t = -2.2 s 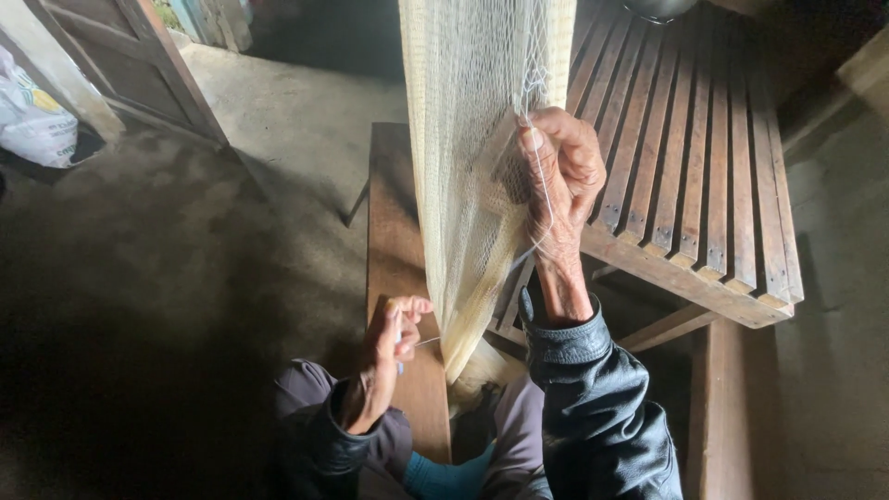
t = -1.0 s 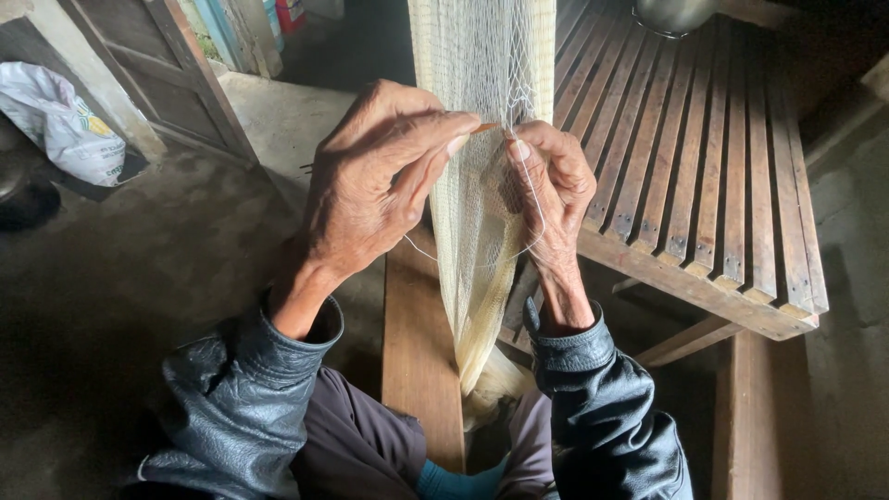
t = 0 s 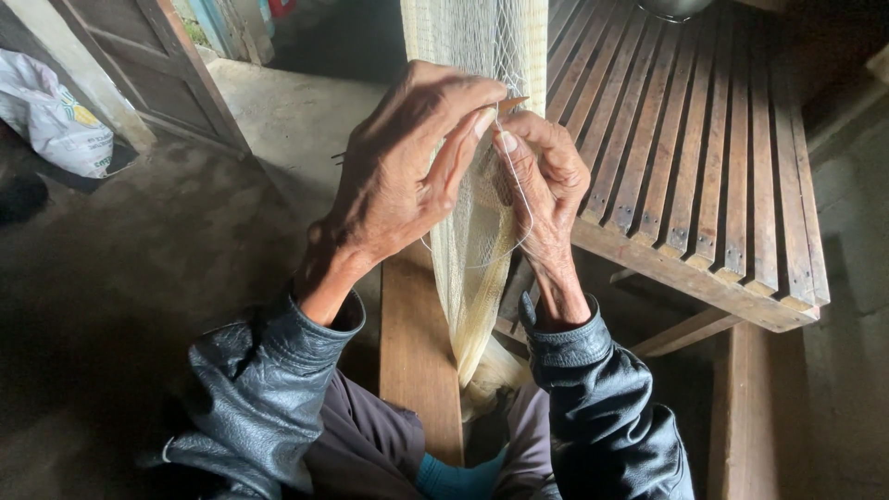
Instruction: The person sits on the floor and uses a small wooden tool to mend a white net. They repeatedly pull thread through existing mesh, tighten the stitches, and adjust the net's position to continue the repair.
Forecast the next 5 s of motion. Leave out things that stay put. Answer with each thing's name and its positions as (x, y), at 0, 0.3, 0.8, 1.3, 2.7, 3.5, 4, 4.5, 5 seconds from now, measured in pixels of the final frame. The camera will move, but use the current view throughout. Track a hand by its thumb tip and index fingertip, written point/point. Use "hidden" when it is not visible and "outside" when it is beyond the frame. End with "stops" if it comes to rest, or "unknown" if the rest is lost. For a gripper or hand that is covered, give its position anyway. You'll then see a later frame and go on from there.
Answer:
white mesh net: (479, 187) (483, 209) (468, 164) (468, 164) (465, 165) (464, 172) stops
wooden netting needle with white thread: (500, 106) (515, 112) (392, 180) (261, 287) (264, 296) (234, 334) (332, 157) (364, 101) (407, 197)
left hand: (473, 117)/(497, 89) (501, 132)/(515, 93) (352, 222)/(385, 178) (209, 304)/(286, 317) (199, 291)/(182, 267) (177, 321)/(174, 310) (390, 205)/(396, 175) (426, 139)/(444, 110) (449, 235)/(474, 225)

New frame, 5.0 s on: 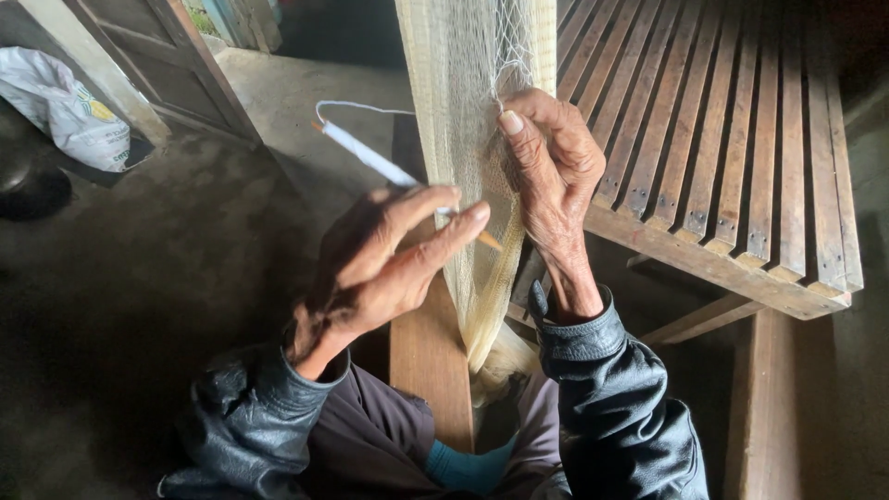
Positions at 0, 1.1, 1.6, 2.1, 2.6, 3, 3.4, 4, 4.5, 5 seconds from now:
white mesh net: (469, 153) (460, 85) (459, 150) (468, 159) (461, 125) (458, 142) stops
wooden netting needle with white thread: (406, 181) (454, 149) (436, 242) (366, 245) (432, 221) (434, 253) (434, 265) (444, 257) (426, 262) (427, 270)
left hand: (451, 220)/(475, 209) (481, 151)/(481, 117) (466, 219)/(475, 205) (414, 224)/(426, 189) (480, 190)/(477, 165) (488, 219)/(485, 210) (493, 230)/(489, 216) (494, 232)/(491, 218) (475, 239)/(489, 221) (485, 247)/(490, 230)

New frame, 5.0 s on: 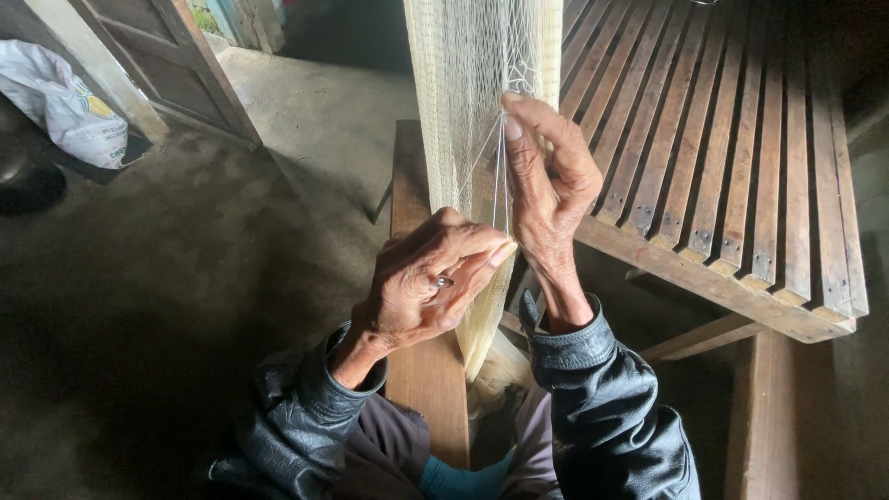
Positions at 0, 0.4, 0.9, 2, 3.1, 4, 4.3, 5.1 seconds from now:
white mesh net: (467, 153) (466, 148) (467, 143) (474, 140) (471, 151) (493, 157) stops
wooden netting needle with white thread: (439, 281) (449, 282) (450, 279) (439, 277) (446, 279) (363, 281) (316, 309) (89, 335)
left hand: (498, 259)/(504, 242) (500, 252)/(513, 245) (504, 252)/(513, 249) (505, 255)/(514, 251) (504, 251)/(510, 244) (397, 269)/(410, 253) (379, 287)/(381, 269) (114, 319)/(210, 298)
right hand: (512, 131)/(518, 110) (492, 130)/(505, 109) (494, 124)/(504, 105) (505, 122)/(514, 114) (514, 113)/(510, 111) (535, 107)/(532, 102) (542, 107)/(540, 102) (529, 127)/(540, 97)

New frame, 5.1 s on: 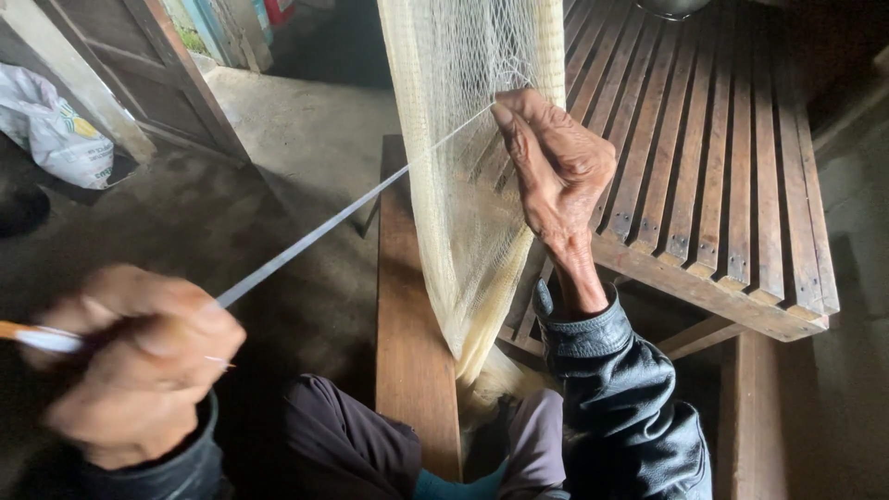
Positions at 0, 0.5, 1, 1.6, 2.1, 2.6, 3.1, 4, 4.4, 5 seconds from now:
white mesh net: (468, 160) (450, 168) (451, 176) (470, 171) (482, 171) (462, 180) (474, 177) (464, 179) (467, 177) (458, 180)
wooden netting needle with white thread: (76, 343) (128, 71) (179, 161) (387, 230) (390, 240) (345, 254) (360, 249) (355, 256) (357, 262) (342, 273)
left hand: (101, 327)/(196, 306) (104, 129)/(75, 78) (144, 22)/(134, 46) (418, 191)/(433, 176) (427, 215)/(426, 213) (372, 239)/(389, 233) (408, 228)/(404, 228) (402, 239)/(401, 226) (404, 244)/(406, 234) (388, 253)/(392, 260)
right hand: (500, 136)/(509, 108) (520, 207)/(512, 104) (515, 187)/(505, 110) (530, 135)/(518, 116) (537, 134)/(525, 106) (537, 132)/(543, 118) (546, 122)/(554, 122) (494, 133)/(508, 110) (516, 124)/(518, 99) (491, 131)/(490, 120)

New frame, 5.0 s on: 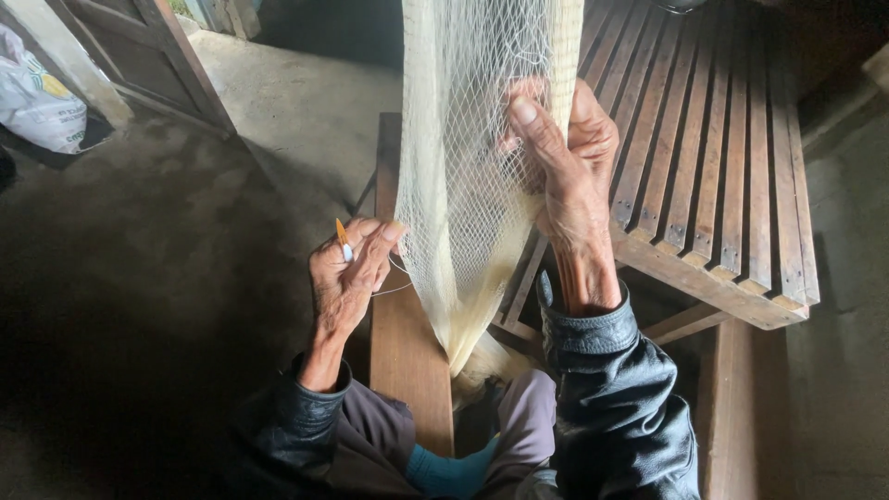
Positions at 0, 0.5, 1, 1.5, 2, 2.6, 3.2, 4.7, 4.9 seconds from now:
white mesh net: (475, 160) (464, 165) (477, 156) (470, 171) (466, 173) (465, 175) (466, 173) (464, 180) (471, 167)
wooden netting needle with white thread: (347, 251) (332, 251) (368, 198) (479, 64) (417, 54) (418, 56) (478, 74) (469, 95) (479, 94)
left hand: (395, 232)/(398, 240) (375, 232)/(380, 233) (365, 196)/(375, 166) (464, 56)/(477, 50) (447, 43)/(478, 67) (459, 53)/(475, 73) (447, 50)/(477, 63) (458, 71)/(474, 90) (467, 72)/(470, 86)
right hand: (519, 110)/(518, 99) (513, 112)/(511, 101) (507, 119)/(512, 107) (492, 126)/(508, 100) (483, 127)/(496, 105) (484, 128)/(498, 105) (486, 131)/(499, 102) (488, 135)/(502, 111) (525, 113)/(527, 76)

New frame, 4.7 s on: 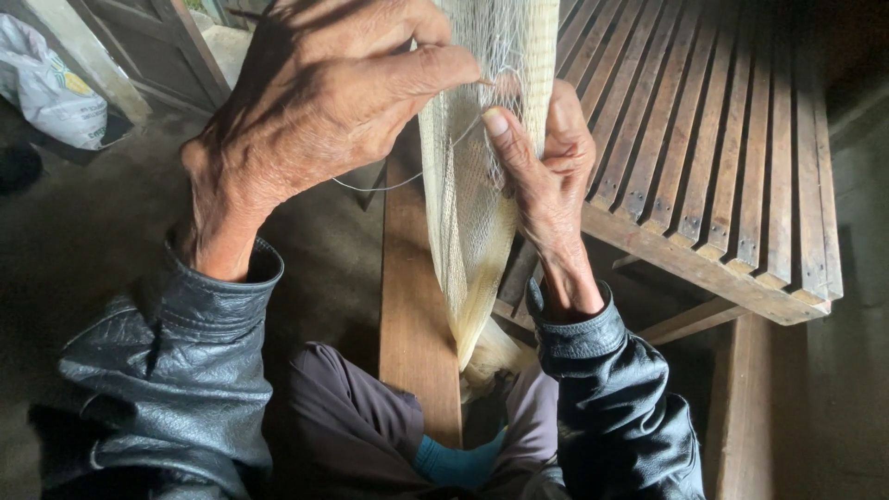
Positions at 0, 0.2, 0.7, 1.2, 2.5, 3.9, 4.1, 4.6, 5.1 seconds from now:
white mesh net: (469, 167) (475, 153) (485, 158) (485, 159) (476, 169) (483, 127) (482, 124) (478, 128) (475, 136)
wooden netting needle with white thread: (472, 78) (482, 76) (501, 80) (504, 81) (502, 92) (453, 314) (436, 295) (505, 372) (558, 417)
left hand: (461, 53)/(477, 72) (470, 53)/(473, 68) (476, 50)/(485, 74) (482, 51)/(488, 79) (484, 62)/(483, 88) (436, 351)/(444, 354) (426, 324)/(433, 299) (505, 378)/(523, 368) (560, 422)/(579, 406)
right hand: (493, 120)/(507, 94) (531, 96)/(533, 58) (540, 93)/(526, 73) (533, 102)/(521, 83) (516, 116)/(512, 93) (546, 92)/(532, 76) (546, 93)/(542, 79) (522, 96)/(531, 79) (511, 96)/(524, 84)

